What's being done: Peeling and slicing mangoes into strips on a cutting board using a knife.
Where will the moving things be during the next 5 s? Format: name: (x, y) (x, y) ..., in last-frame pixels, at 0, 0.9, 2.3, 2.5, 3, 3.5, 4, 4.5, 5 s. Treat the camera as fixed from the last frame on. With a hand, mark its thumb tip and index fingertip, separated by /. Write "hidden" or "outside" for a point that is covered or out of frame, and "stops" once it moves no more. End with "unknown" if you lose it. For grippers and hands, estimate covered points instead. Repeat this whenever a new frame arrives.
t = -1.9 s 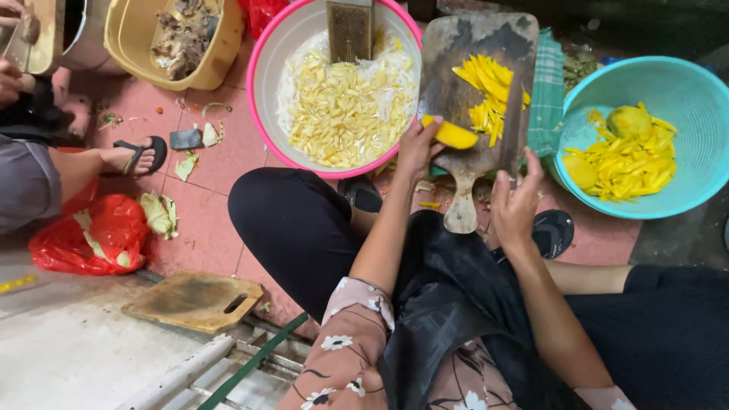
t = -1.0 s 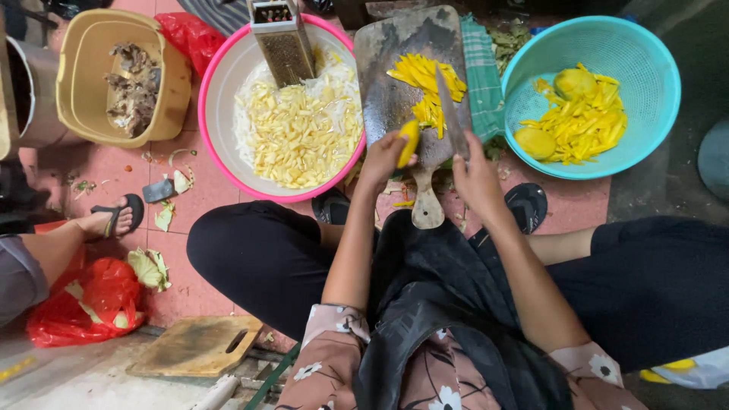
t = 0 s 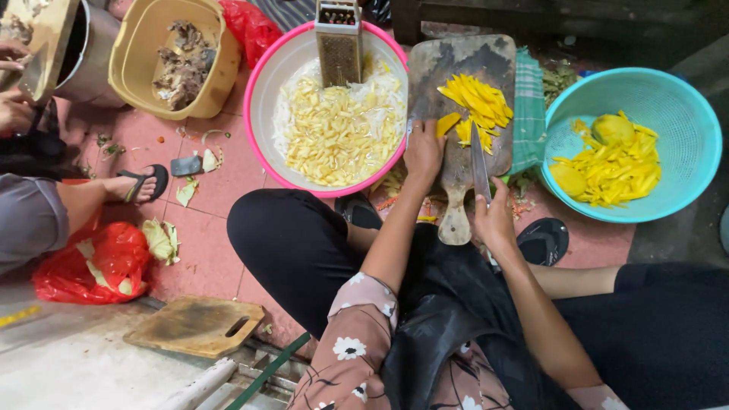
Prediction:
white-handled kitchen knife: (481, 180) (488, 160) (481, 168) (479, 170) (472, 171) (471, 169) (466, 170) stops
peeled yellow mango piece: (447, 124) (447, 152) (452, 159) (453, 156) (458, 156) (461, 155) (451, 144) (463, 158) (471, 165)
left hand: (445, 139)/(435, 126) (434, 142)/(438, 148) (443, 148)/(448, 153) (443, 143)/(449, 149) (445, 135)/(444, 153) (447, 133)/(448, 154) (421, 127)/(437, 134) (432, 130)/(446, 152) (439, 137)/(453, 157)
right hand: (480, 199)/(493, 180) (482, 176)/(478, 180) (470, 188)/(470, 170) (469, 187)/(470, 167) (465, 191)/(466, 164) (463, 184)/(478, 157) (461, 191)/(475, 154) (458, 187)/(470, 160) (456, 187)/(457, 183)

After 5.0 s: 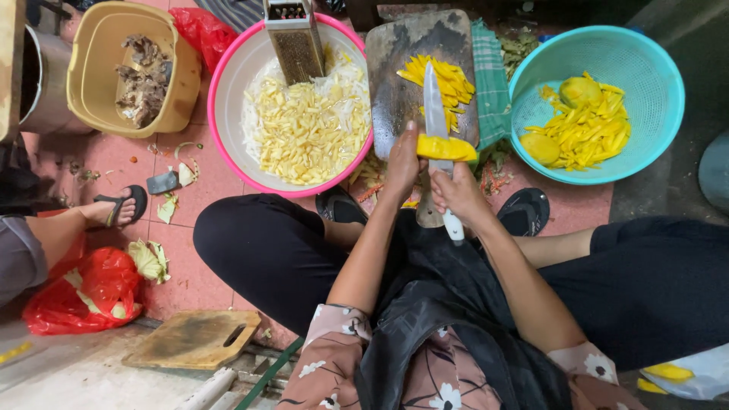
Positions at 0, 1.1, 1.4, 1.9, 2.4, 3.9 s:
white-handled kitchen knife: (440, 148) (431, 141) (421, 120) (420, 116) (413, 122) (404, 124)
peeled yellow mango piece: (445, 148) (447, 141) (420, 138) (428, 136) (417, 144) (421, 153)
left hand: (409, 123)/(426, 141) (412, 104)/(438, 129) (406, 122)/(428, 121) (411, 132)/(416, 123) (400, 133)/(398, 138) (408, 130)/(420, 133)
right hand: (433, 171)/(434, 168) (427, 161)/(429, 188) (449, 144)/(431, 115) (445, 148)/(444, 105) (436, 150)/(425, 111) (435, 158)/(420, 123)

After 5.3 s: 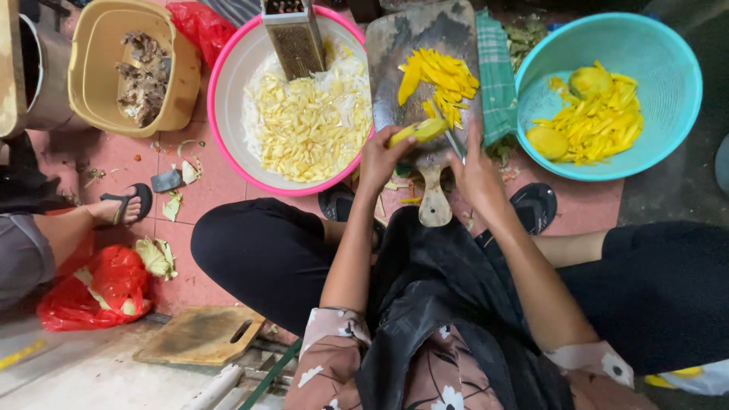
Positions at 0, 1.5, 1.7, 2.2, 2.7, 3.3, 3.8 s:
white-handled kitchen knife: (453, 141) (418, 153) (426, 167) (418, 156) (417, 152) (453, 147) (432, 153)
peeled yellow mango piece: (419, 132) (411, 139) (407, 137) (403, 151) (411, 157) (413, 153) (420, 164)
left hand: (419, 142)/(410, 132) (408, 151)/(407, 152) (404, 147)/(402, 142) (401, 156)/(401, 151) (407, 162)/(408, 158) (401, 163)/(405, 154) (412, 171)/(418, 161)
right hand: (452, 158)/(474, 121) (435, 181)/(416, 146) (444, 200)/(436, 160) (431, 167)/(429, 135) (429, 169)/(422, 141) (449, 166)/(457, 141) (433, 166)/(438, 162)

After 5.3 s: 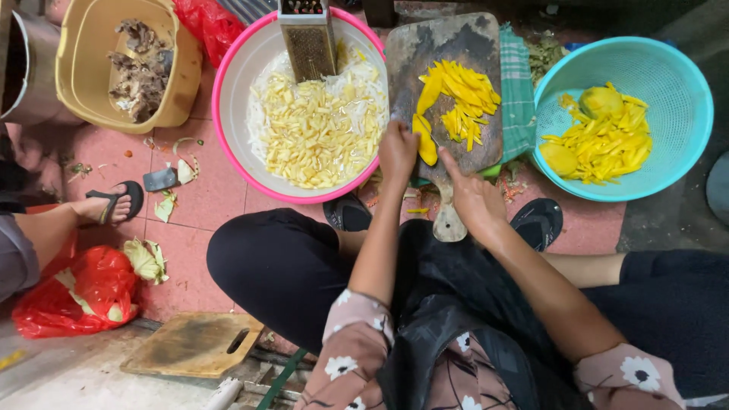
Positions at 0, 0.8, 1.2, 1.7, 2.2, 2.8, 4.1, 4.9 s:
white-handled kitchen knife: (444, 171) (453, 172) (454, 169) (466, 180) (463, 187) (464, 171) (459, 177) (458, 172)
peeled yellow mango piece: (425, 141) (435, 159) (434, 144) (436, 143) (435, 146) (435, 146) stops
left hand: (419, 135)/(406, 130) (421, 153)/(417, 149) (439, 162)/(428, 160) (439, 157)/(430, 160) (433, 157)/(428, 160) (433, 157)/(427, 159) (432, 151)/(426, 153) (432, 145)/(427, 147)
right hand: (467, 186)/(445, 150) (470, 202)/(454, 166) (463, 191)/(455, 157) (469, 213)/(476, 180) (466, 207)/(478, 206) (461, 189)/(474, 193) (462, 195)/(474, 196) (461, 185)/(470, 185)

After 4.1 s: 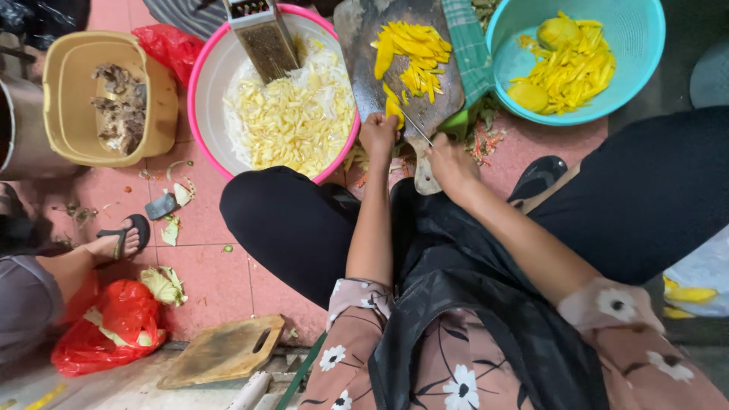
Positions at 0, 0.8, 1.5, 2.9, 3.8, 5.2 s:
white-handled kitchen knife: (424, 136) (423, 133) (424, 127) (429, 124) (435, 146) (431, 146)
left hand: (395, 119)/(391, 123) (395, 114)/(391, 118) (394, 113)/(390, 115) (407, 121)/(404, 118) (413, 132)/(401, 122) (408, 132)/(406, 127)
right hand: (430, 152)/(443, 152) (429, 145)/(438, 143) (429, 140)/(442, 139) (432, 139)/(445, 140) (441, 163)/(454, 160) (438, 167)/(451, 164)

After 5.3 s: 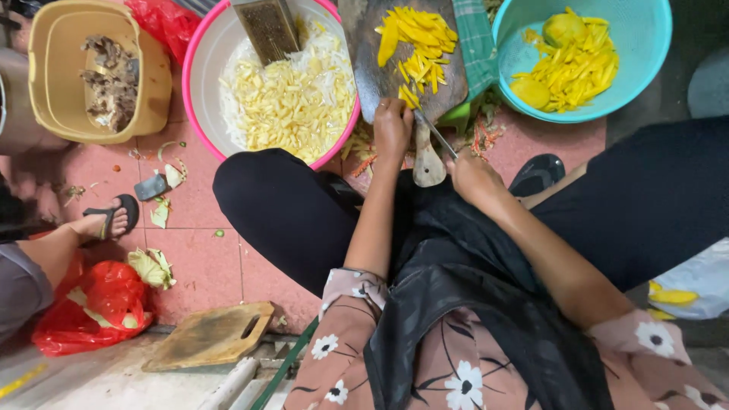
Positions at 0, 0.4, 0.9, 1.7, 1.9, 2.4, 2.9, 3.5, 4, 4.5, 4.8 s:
white-handled kitchen knife: (442, 140) (431, 135) (438, 140) (435, 137) (426, 136) (441, 134) (423, 132) (421, 131) (420, 123) (424, 119) (413, 114)
thin yellow mango slice: (387, 43) (387, 43) (387, 43) (387, 43) (387, 43) (387, 43) (387, 43) (387, 43) (363, 39) (363, 62) (374, 79)
left hand: (408, 112)/(406, 106) (408, 113)/(407, 108) (404, 112)/(403, 108) (402, 111)/(401, 109) (403, 113)/(402, 109) (402, 109)/(401, 106) (401, 107)/(401, 103) (397, 109)/(396, 104) (368, 41)/(354, 24) (368, 62)/(360, 56) (375, 81)/(361, 76)
right hand: (449, 164)/(464, 164) (440, 154)/(455, 155) (446, 166)/(464, 167) (445, 155)/(463, 149) (432, 150)/(446, 153) (451, 155)/(464, 160) (439, 147)/(443, 150) (435, 145)/(437, 148) (430, 144)/(444, 145) (424, 136)/(439, 134) (423, 138)/(427, 126)

